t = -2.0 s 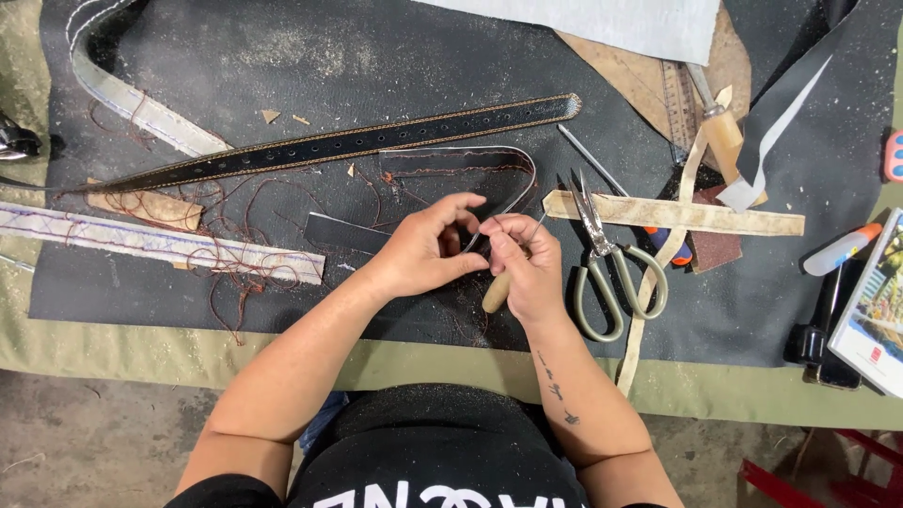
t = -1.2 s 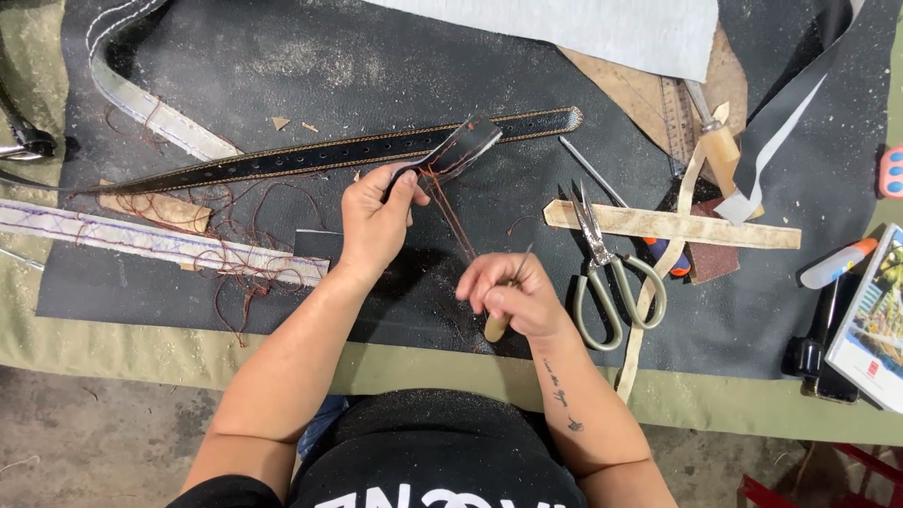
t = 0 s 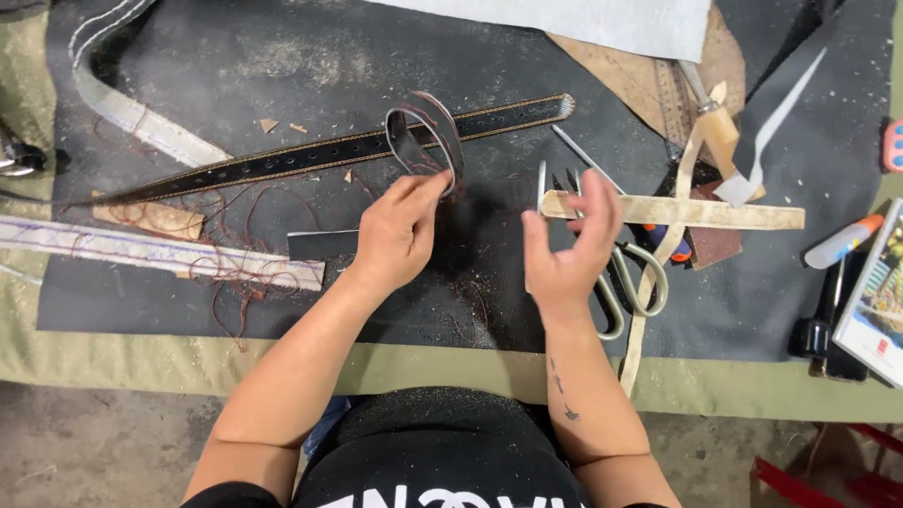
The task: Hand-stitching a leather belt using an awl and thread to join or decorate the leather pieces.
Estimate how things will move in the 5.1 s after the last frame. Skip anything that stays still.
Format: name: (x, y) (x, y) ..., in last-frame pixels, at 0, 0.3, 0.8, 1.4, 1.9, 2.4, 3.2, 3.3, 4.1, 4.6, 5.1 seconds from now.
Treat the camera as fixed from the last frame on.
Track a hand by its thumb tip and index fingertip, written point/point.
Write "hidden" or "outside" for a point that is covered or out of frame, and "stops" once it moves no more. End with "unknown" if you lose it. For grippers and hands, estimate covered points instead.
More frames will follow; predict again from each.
dark leather strap: (440, 148) (470, 162) (467, 194) (449, 220) (446, 235) (475, 214) (486, 192) (484, 191) (514, 233) (497, 219) (491, 205)
wooden-handled stitching awl: (540, 219) (523, 205) stops
reddish-brown stitching thread: (466, 289) (466, 289) (459, 278) (439, 245) (410, 217) (484, 234) (477, 252) (482, 250) (467, 226) (465, 209) (475, 245)
left hand: (428, 199)/(449, 175) (457, 229)/(482, 204) (439, 204)/(456, 184) (400, 181)/(398, 175) (288, 124)/(290, 120) (453, 212)/(468, 197) (472, 235)/(477, 229) (479, 244)/(480, 236) (452, 224)/(451, 235) (434, 200)/(429, 173) (475, 242)/(475, 225)
right hand: (530, 210)/(592, 174) (472, 251)/(508, 185) (454, 255)/(485, 195) (445, 260)/(457, 228) (476, 239)/(486, 254) (495, 228)/(490, 229) (497, 222)/(482, 209) (500, 224)/(484, 218) (563, 196)/(560, 229) (532, 196)/(534, 220) (480, 230)/(476, 239)

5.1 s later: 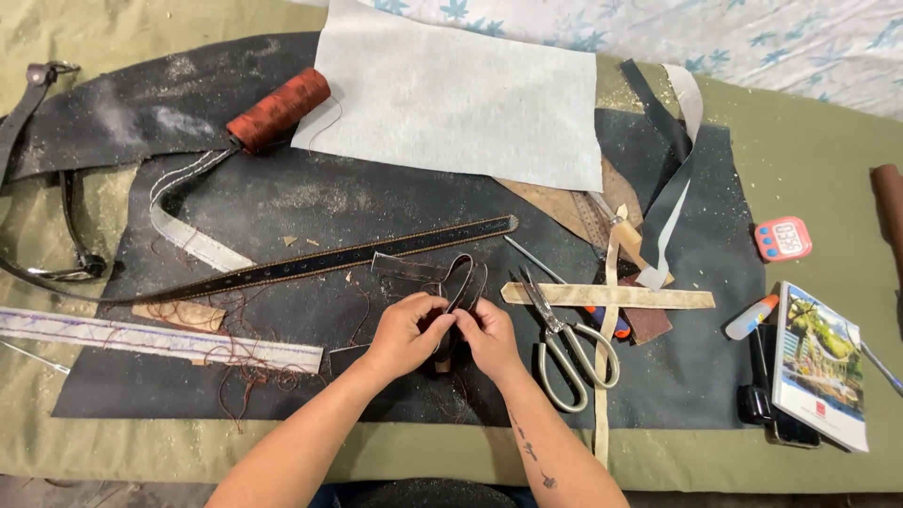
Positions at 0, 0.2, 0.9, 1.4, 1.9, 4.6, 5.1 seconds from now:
dark leather strap: (463, 289) (466, 294) (464, 308) (470, 313) (471, 314) (452, 313) (453, 316)
right hand: (456, 311)/(453, 319) (457, 311)/(455, 316) (455, 317)/(455, 318) (486, 306)/(467, 314) (488, 301)/(470, 313) (472, 301)/(461, 306) (470, 301)/(462, 313)

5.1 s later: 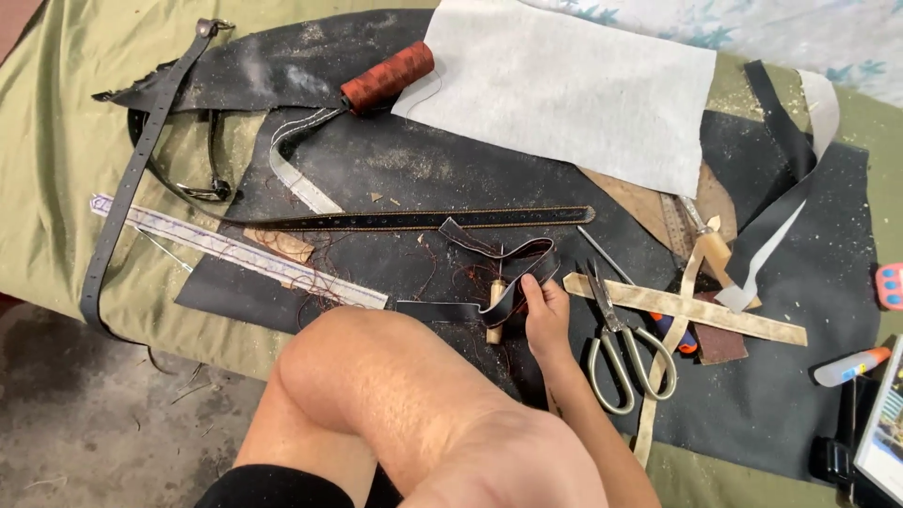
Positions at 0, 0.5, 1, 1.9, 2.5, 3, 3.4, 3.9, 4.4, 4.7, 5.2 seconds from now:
dark leather strap: (511, 292) (509, 290) (517, 288) (537, 264) (477, 253) (432, 234) (477, 235) (527, 267) (575, 271) (578, 271) (551, 275)
reddish-brown stitching thread: hidden hidden hidden (532, 281) (514, 281) (509, 277) (531, 269) (526, 284) (505, 257) (516, 244) (547, 291)
right hand: (530, 280)/(520, 291) (527, 275)/(519, 287) (530, 274)/(524, 291) (537, 277)/(528, 287) (546, 278)/(539, 286) (608, 275)/(600, 285) (596, 275)/(592, 274) (526, 289)/(518, 293) (660, 277)/(655, 289) (630, 274)/(629, 284) (558, 282)/(555, 283)

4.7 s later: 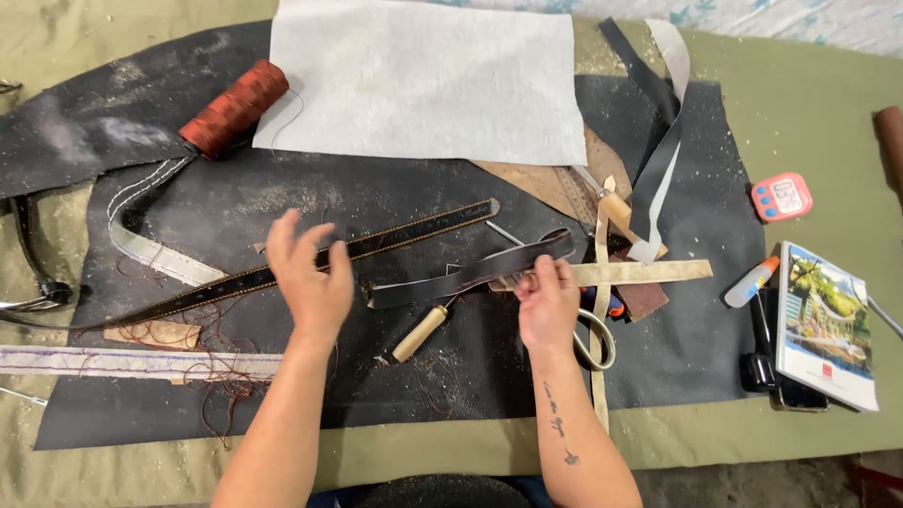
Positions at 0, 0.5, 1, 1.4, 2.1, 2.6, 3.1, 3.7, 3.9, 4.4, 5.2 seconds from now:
dark leather strap: (494, 268) (468, 282) (322, 224) (254, 242) (349, 227) (376, 230) (378, 233) (388, 236) (389, 236) (391, 241) (397, 245)
wooden-handled stitching awl: (427, 326) (427, 326) (427, 326) (427, 326) (412, 313) (414, 308) (418, 301) (418, 300) (418, 301) (418, 304) (424, 309)
reddish-brown stitching thread: (423, 261) (469, 300) (433, 296) (327, 240) stops
left hand: (338, 246)/(335, 233) (444, 300)/(447, 291) (276, 240)/(285, 245) (225, 230)/(238, 235) (346, 248)/(355, 234) (371, 257)/(376, 243) (370, 257)/(377, 253) (370, 259)/(382, 253) (371, 261)/(383, 255) (378, 264)/(384, 268) (379, 271)/(384, 277)
right hand: (543, 258)/(545, 268) (478, 285)/(475, 286) (491, 278)/(485, 273) (418, 342)/(419, 310) (407, 351)/(417, 337) (427, 332)/(424, 297) (434, 317)/(429, 301) (435, 320)/(432, 299) (433, 320)/(431, 295) (427, 323)/(419, 289) (428, 329)/(415, 298)

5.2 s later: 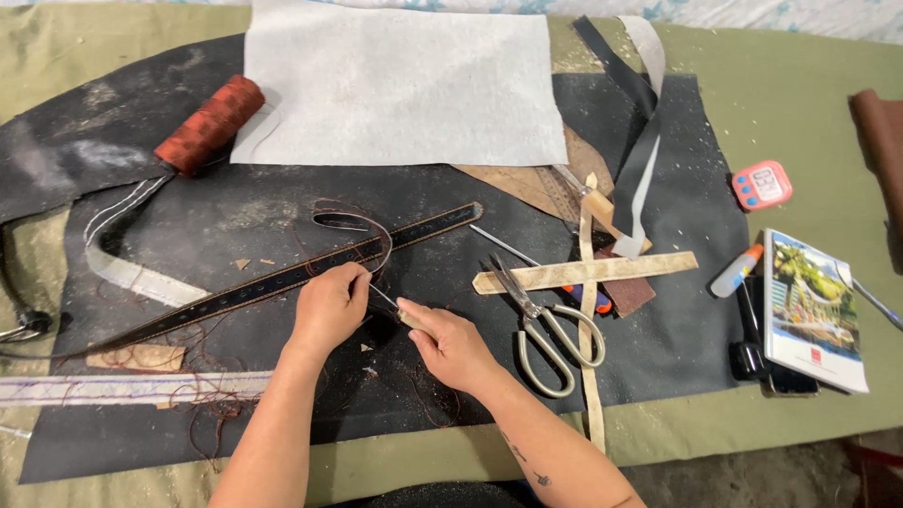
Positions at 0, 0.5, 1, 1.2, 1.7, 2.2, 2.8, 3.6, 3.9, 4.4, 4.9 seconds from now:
left hand: (363, 278)/(369, 284) (372, 281)/(372, 282) (377, 282)/(378, 285) (376, 281)/(379, 283) (381, 282)/(381, 284) (382, 282)/(383, 284) (375, 275)/(369, 254) (377, 277)/(374, 268) (380, 273)/(380, 264) (384, 283)/(383, 281) (388, 285)/(389, 283)

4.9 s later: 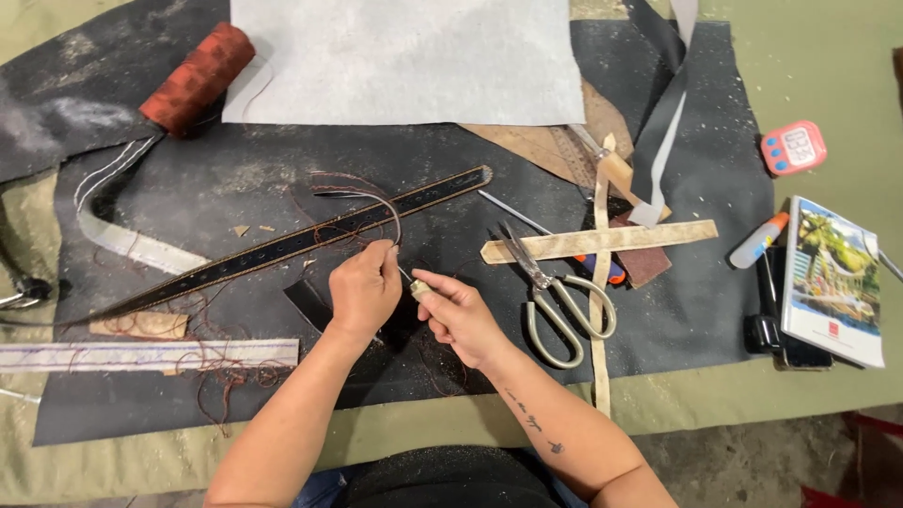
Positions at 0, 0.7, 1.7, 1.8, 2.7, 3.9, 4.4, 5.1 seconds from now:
dark leather strap: (391, 226) (410, 246) (393, 256) (393, 257) (413, 231) (416, 234) (420, 235) (406, 236)
wooden-handled stitching awl: (419, 289) (433, 269) (420, 289) (420, 289) (436, 286) (437, 299) (439, 300) (427, 293)
reddish-brown stitching thread: (313, 226) (344, 218) (375, 240) (374, 241) (394, 253) (397, 254) stops
left hand: (392, 252)/(393, 249) (367, 238)/(369, 226) (374, 243)/(380, 241) (372, 241)/(377, 239) (413, 267)/(411, 246) (413, 264)/(412, 252) (411, 262)/(416, 260) (394, 260)/(402, 263)
right hand: (424, 296)/(415, 273) (438, 283)/(435, 250) (421, 299)/(416, 278) (420, 300)/(416, 279) (431, 291)/(428, 268) (430, 288)/(424, 265) (428, 291)/(421, 268) (424, 302)/(419, 263)

